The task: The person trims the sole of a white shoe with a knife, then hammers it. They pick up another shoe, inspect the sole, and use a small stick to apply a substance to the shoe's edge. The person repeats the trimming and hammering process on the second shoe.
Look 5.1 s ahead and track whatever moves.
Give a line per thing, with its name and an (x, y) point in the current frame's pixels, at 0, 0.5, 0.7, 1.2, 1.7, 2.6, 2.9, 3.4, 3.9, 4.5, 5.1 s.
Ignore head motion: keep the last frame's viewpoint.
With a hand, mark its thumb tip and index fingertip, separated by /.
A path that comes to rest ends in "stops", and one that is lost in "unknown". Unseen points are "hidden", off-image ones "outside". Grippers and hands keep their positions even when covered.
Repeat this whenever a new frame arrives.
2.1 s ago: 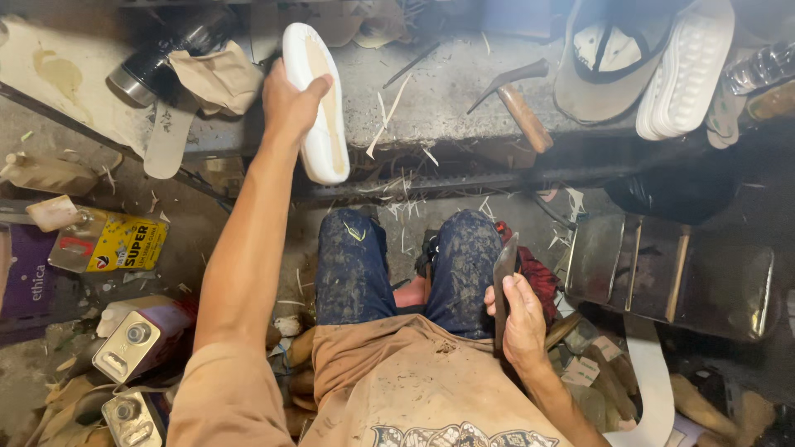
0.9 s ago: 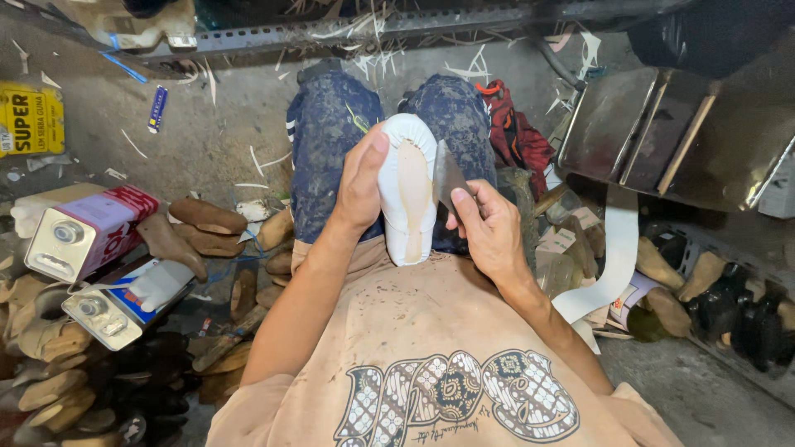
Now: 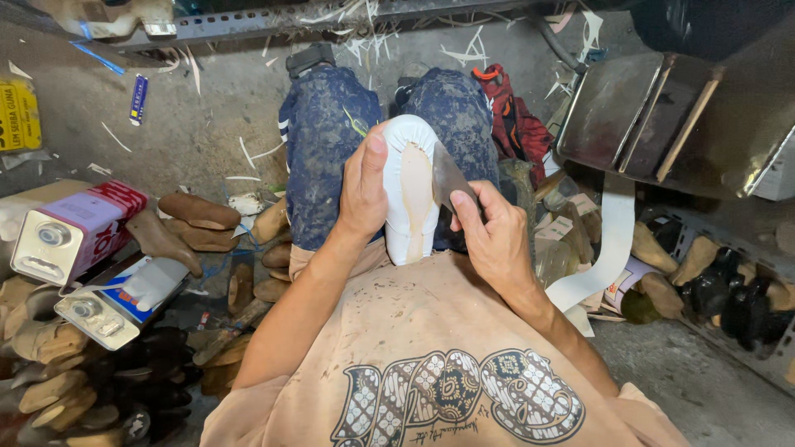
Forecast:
white slip-on shoe on a wooden last: (410, 189) (411, 187) (413, 189) (411, 196) (415, 201) (419, 210) (418, 204) (412, 201) (413, 198) (414, 205) (414, 206)
flat steel knife: (455, 189) (452, 165) (451, 168) (450, 169) (441, 137) (433, 132) (435, 134) (467, 164) (470, 154) (439, 139) (442, 138)
left hand: (372, 147)/(405, 131) (366, 148)/(405, 131) (366, 148)/(406, 135) (363, 150)/(403, 135) (371, 153)/(414, 145) (362, 159)/(425, 175) (361, 160)/(419, 187) (347, 164)/(430, 146) (418, 169)/(410, 126) (372, 156)/(411, 146) (346, 163)/(437, 142)
right hand: (462, 200)/(453, 210) (456, 176)/(452, 185) (457, 181)/(457, 197) (454, 183)/(464, 204) (447, 154)/(462, 161) (443, 145)/(460, 135) (449, 144)/(463, 131) (477, 175)/(493, 164) (479, 170)/(487, 188) (447, 150)/(468, 146) (458, 150)/(467, 134)

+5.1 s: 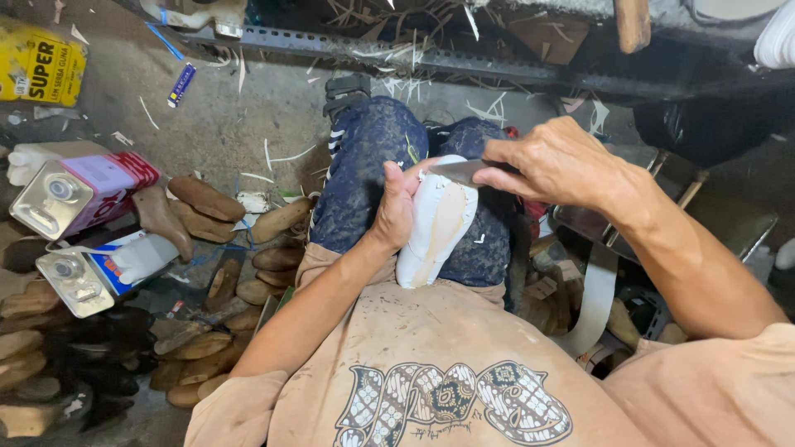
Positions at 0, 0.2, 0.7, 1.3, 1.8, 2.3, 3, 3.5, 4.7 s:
white slip-on shoe on a wooden last: (437, 222) (438, 223) (436, 220) (436, 218) (421, 210) (412, 213) (420, 208) (419, 207) (430, 207)
flat steel knife: (472, 170) (459, 164) (493, 219) (522, 113) outside stops
wooden-handled hammer: (632, 22) (632, 22) (632, 22) (632, 22) outside (588, 136) (628, 240) (587, 231) (574, 232)
left hand: (388, 172)/(468, 172) (399, 172)/(470, 194) (390, 165)/(459, 162) (449, 184)/(454, 163) (436, 196)/(423, 156) (459, 244)/(439, 175) (472, 240)/(455, 172) (474, 241)/(457, 173) (436, 259)/(415, 200)
right hand: (486, 182)/(495, 171) (471, 175)/(489, 165) (501, 229)/(521, 222) (540, 147)/(526, 118) outside (576, 148)/(573, 160) (610, 239)/(595, 233) (570, 230)/(556, 221) (564, 241)/(561, 227)

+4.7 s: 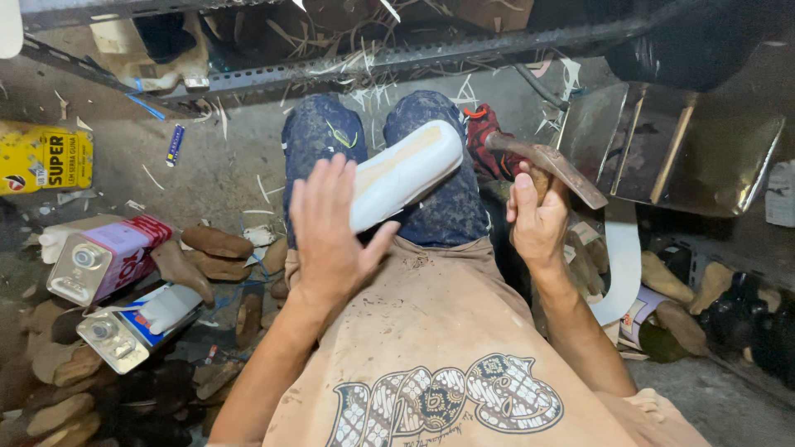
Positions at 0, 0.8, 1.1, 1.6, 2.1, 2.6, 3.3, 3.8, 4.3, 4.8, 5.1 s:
white slip-on shoe on a wooden last: (388, 184) (378, 187) (369, 188) (370, 212) (403, 183) (399, 175) (399, 175) (399, 175) (413, 196) (509, 182) (488, 200)
wooden-handled hammer: (542, 176) (557, 202) (534, 61) outside stops
white rubber sole: outside outside outside outside outside outside outside (447, 133) (266, 323) (269, 263) (281, 246)
left hand: (397, 227)/(355, 172) (388, 216)/(371, 153) (382, 212)/(361, 153) (358, 225)/(395, 213) (392, 223)/(388, 173) (321, 193)/(294, 141) (281, 182)/(261, 142) (291, 207)/(302, 122) (186, 340)/(214, 271) (164, 271)/(209, 192) (192, 231)/(240, 171)
right hand: (526, 183)/(522, 172) (491, 174)/(486, 163) (499, 57)/(512, 41) (429, 74)/(398, 71) (433, 208)/(418, 162) outside outside (465, 255)/(483, 196) (427, 237)/(419, 174) (503, 213)/(460, 209) (485, 207)/(435, 201)

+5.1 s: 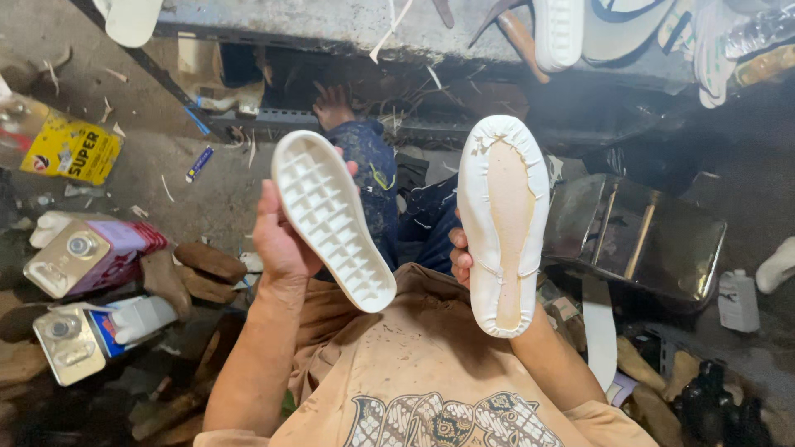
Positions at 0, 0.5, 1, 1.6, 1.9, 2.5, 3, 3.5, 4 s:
white slip-on shoe on a wooden last: (503, 225) (467, 237) (447, 227) (445, 221) (442, 229) (474, 207) (453, 199) (401, 209) (369, 204)
white rubber sole: (332, 220) (356, 238) (365, 214) (365, 214) (365, 214) (365, 214) (368, 219) (314, 175) (311, 178)
left hand: (265, 188)/(312, 153) (326, 200)/(330, 174) (409, 170)/(407, 153) (401, 177)/(386, 142) (396, 168)/(402, 157) (347, 189)/(328, 162) (372, 202)/(337, 152) (294, 179)/(287, 121) (338, 205)/(302, 127)
right hand: (502, 226)/(460, 216) (474, 237)/(433, 251) (479, 227)/(431, 218) (477, 222)/(433, 218) (472, 233)/(432, 224) (508, 207)/(450, 206) (489, 213)/(439, 197) (407, 249)/(426, 192) (383, 253)/(406, 196)

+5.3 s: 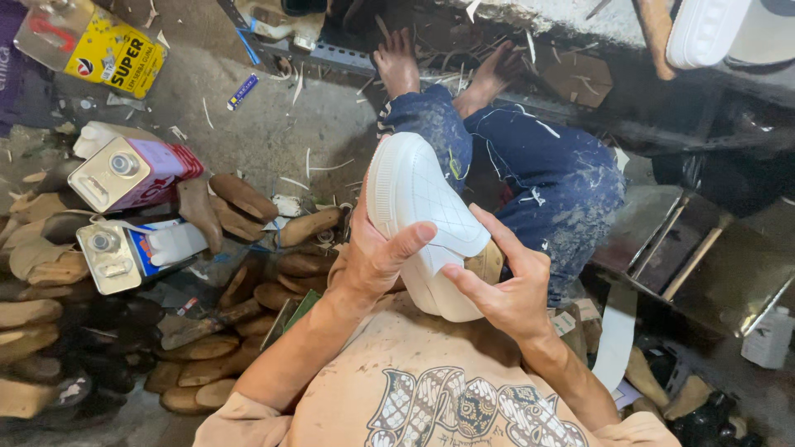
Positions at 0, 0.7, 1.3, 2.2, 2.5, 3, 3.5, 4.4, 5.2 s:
white slip-on shoe on a wooden last: (435, 227) (453, 278) (469, 254) (457, 254) (449, 260) (482, 195) (524, 177) (541, 180) (539, 217)
white rubber sole: (396, 223) (414, 289) (428, 235) (413, 249) (407, 260) (447, 231) (581, 186) (590, 178) (579, 217)
left hand: (435, 236)/(383, 149) (421, 267)/(407, 178) (450, 272)/(411, 154) (458, 284)/(410, 169) (444, 289)/(411, 171) (399, 146)/(425, 115) (464, 234)/(467, 237) (544, 228)/(524, 156) (534, 272)/(542, 211)
right hand: (449, 273)/(479, 216) (463, 326)/(497, 263) (471, 305)/(511, 247) (460, 307)/(499, 251) (451, 315)/(496, 258) (545, 217)/(567, 171) (487, 221)/(520, 182) (599, 175)/(544, 151) (612, 162)/(523, 150)

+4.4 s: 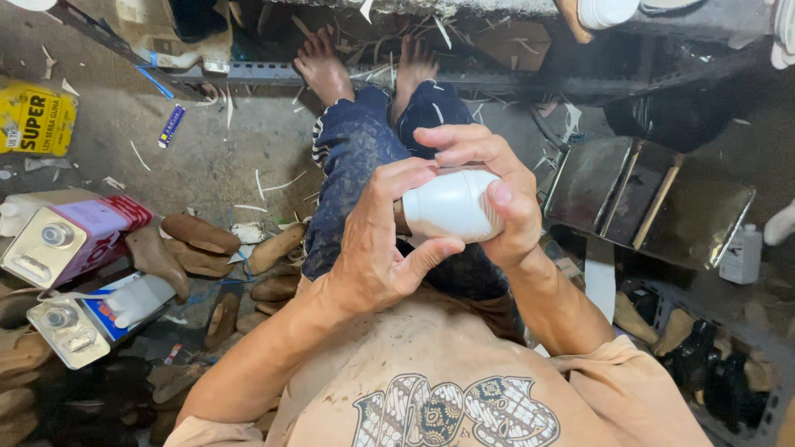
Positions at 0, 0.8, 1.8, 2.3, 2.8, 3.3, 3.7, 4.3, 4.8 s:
white slip-on shoe on a wooden last: (445, 205) (454, 241) (365, 282) (375, 279) (438, 284) (425, 283) (434, 283) (435, 299) (434, 304)
white rubber sole: (484, 205) (487, 244) (378, 303) (385, 301) (450, 338) (437, 344) (446, 343) (448, 364) (446, 368)
left hand: (459, 255)/(423, 182) (462, 298)/(455, 235) (340, 347)/(313, 291) (329, 335)/(306, 285) (424, 337)/(392, 317) (406, 362)/(405, 355) (421, 361)/(412, 337) (426, 376)/(393, 314) (430, 403)/(403, 330)
right hand: (497, 195)/(444, 171) (512, 174)/(428, 169) (384, 314)/(380, 257) (437, 284)/(418, 243) (480, 369)/(515, 325) (463, 372)/(484, 344) (474, 368)/(494, 337) (473, 379)/(534, 299) (471, 379)/(535, 304)

